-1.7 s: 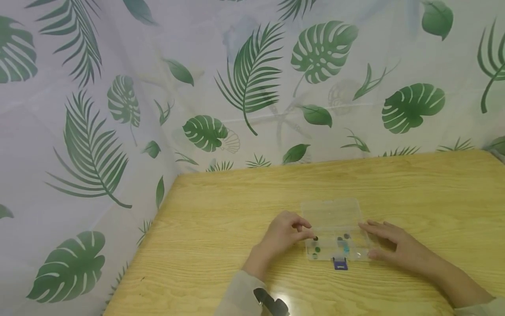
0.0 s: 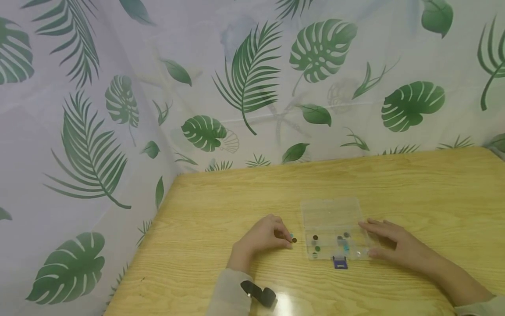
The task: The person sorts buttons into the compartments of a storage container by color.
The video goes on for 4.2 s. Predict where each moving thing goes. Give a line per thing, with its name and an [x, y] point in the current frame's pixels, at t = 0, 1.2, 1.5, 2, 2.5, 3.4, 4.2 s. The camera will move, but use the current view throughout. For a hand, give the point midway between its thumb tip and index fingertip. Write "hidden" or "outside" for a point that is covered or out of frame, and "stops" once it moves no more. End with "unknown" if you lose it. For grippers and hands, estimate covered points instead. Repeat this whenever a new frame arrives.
yellow button: [290, 244] [299, 230] [312, 227] [344, 226] [357, 233] [354, 245] [354, 245]
left hand: [297, 237] [301, 224] [315, 221] [343, 221] [356, 225] [328, 220] [296, 221]

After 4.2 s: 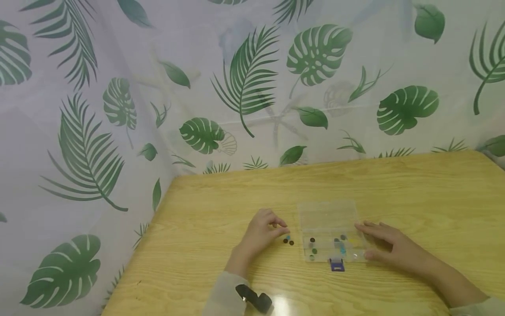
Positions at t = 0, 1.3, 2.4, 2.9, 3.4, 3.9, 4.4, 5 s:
dark brown button: [286, 241] [286, 239] [291, 229] [307, 231] [311, 239] stops
left hand: [293, 223] [292, 234] [297, 227] [311, 227] [313, 227] [306, 227] [298, 230] [298, 236]

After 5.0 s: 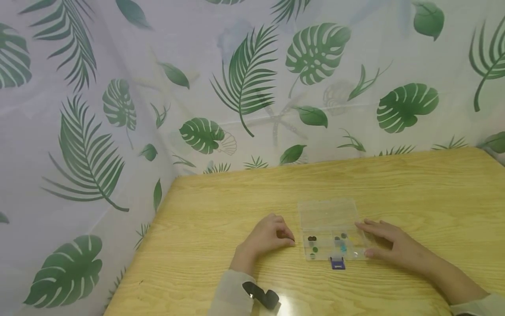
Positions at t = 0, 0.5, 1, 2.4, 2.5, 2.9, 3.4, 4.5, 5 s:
dark brown button: hidden hidden [295, 232] [307, 238] [307, 238] [307, 238] [307, 238] [307, 238] hidden
light blue button: [289, 236] [289, 236] [289, 236] [289, 236] [289, 236] [289, 236] hidden [300, 230] [323, 236]
left hand: [299, 235] [298, 235] [300, 228] [308, 225] [306, 224] [297, 224] [296, 230] [303, 225] [324, 229]

